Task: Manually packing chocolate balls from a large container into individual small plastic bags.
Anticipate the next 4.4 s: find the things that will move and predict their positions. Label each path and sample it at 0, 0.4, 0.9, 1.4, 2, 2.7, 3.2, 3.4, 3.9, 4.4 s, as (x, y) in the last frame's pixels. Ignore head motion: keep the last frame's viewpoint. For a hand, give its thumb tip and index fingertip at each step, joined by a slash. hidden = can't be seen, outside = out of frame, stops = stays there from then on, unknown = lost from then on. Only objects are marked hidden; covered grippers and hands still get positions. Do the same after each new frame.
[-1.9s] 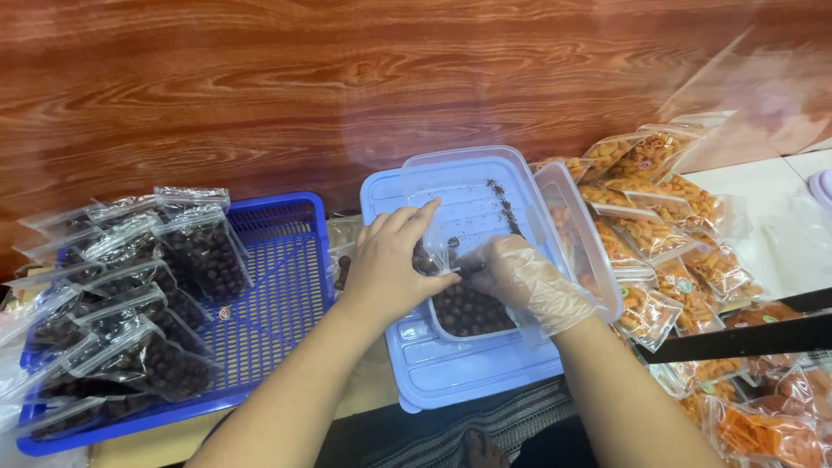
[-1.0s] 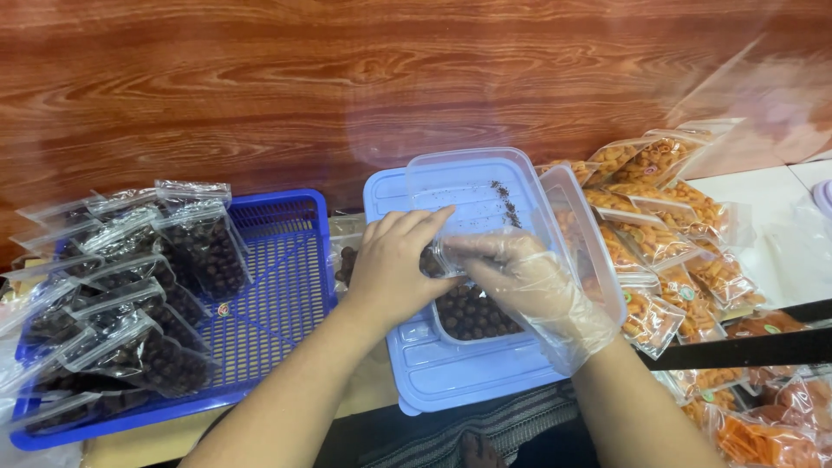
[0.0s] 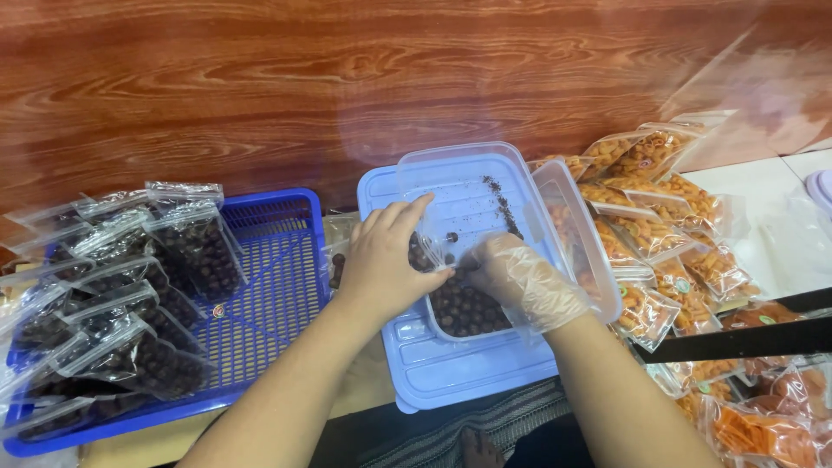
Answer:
handful of chocolate balls: hidden (474, 229) (450, 225) hidden hidden hidden hidden hidden hidden hidden
left hand: (447, 274)/(429, 194) (454, 274)/(432, 195) (464, 278)/(437, 193) (442, 269)/(423, 189) (441, 274)/(422, 193) (443, 272)/(424, 192) (458, 274)/(431, 194) stops
right hand: (467, 274)/(456, 267) (457, 233)/(459, 214) (453, 242)/(452, 205) (464, 220)/(451, 182) (455, 277)/(454, 267) (460, 259)/(459, 242) (464, 234)/(453, 207) (470, 262)/(426, 236) (483, 259)/(443, 238) (487, 230)/(461, 208)

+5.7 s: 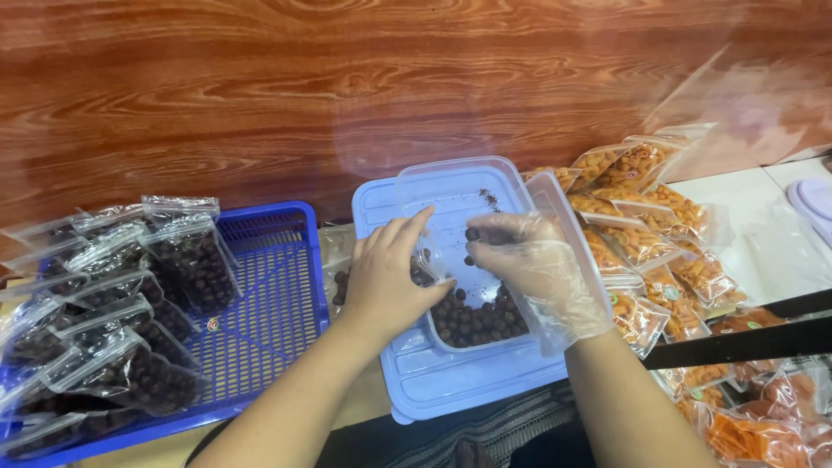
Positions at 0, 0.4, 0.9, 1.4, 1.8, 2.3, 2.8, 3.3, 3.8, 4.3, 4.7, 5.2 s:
clear zip bag of chocolate balls: (416, 270) (418, 271) (414, 272) (403, 267) (401, 268) (403, 265) (381, 281) (379, 284) (382, 281) (383, 286) (376, 275) (372, 283)
handful of chocolate balls: (484, 237) (437, 251) hidden hidden hidden hidden hidden hidden hidden hidden hidden hidden
left hand: (449, 285)/(431, 209) (458, 285)/(432, 212) (443, 287)/(428, 212) (424, 279)/(415, 206) (431, 273)/(414, 205) (445, 293)/(405, 192) (400, 222)/(406, 216) (400, 221)/(405, 217) (404, 230)/(411, 227) (412, 233)/(416, 231) (389, 213)/(392, 213) (395, 217)/(398, 217)
right hand: (463, 249)/(462, 232) (450, 249)/(440, 231) (461, 276)/(418, 255) (452, 276)/(406, 258) (456, 278)/(406, 255) (413, 260)/(410, 242) (412, 258)/(399, 240) (396, 267)/(399, 253) (399, 270)/(394, 262) (394, 286)/(391, 275) (401, 265)/(400, 253) (397, 271)/(396, 268)

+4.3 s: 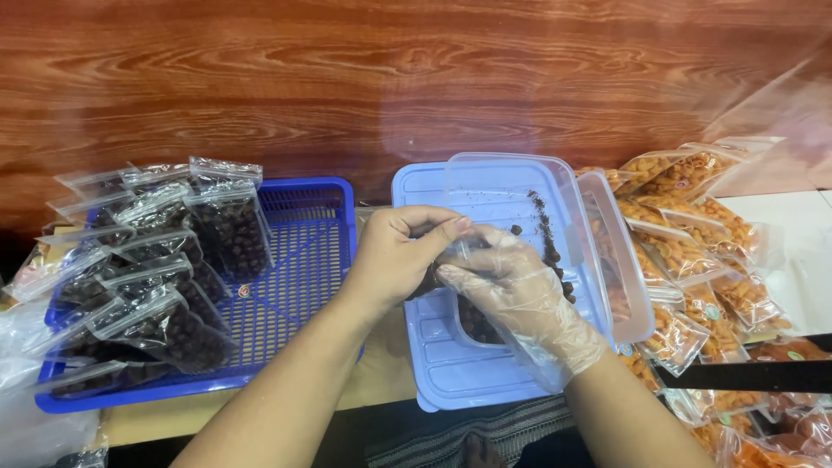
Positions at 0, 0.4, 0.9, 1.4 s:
clear zip bag of chocolate balls: (429, 270) (423, 259) (418, 266) (412, 281)
left hand: (466, 220)/(469, 218) (445, 197)/(446, 197) (451, 201)/(451, 201) (453, 227)/(454, 223)
right hand: (441, 271)/(438, 260) (450, 251)/(451, 239) (446, 257)/(444, 254) (445, 253)/(452, 241)

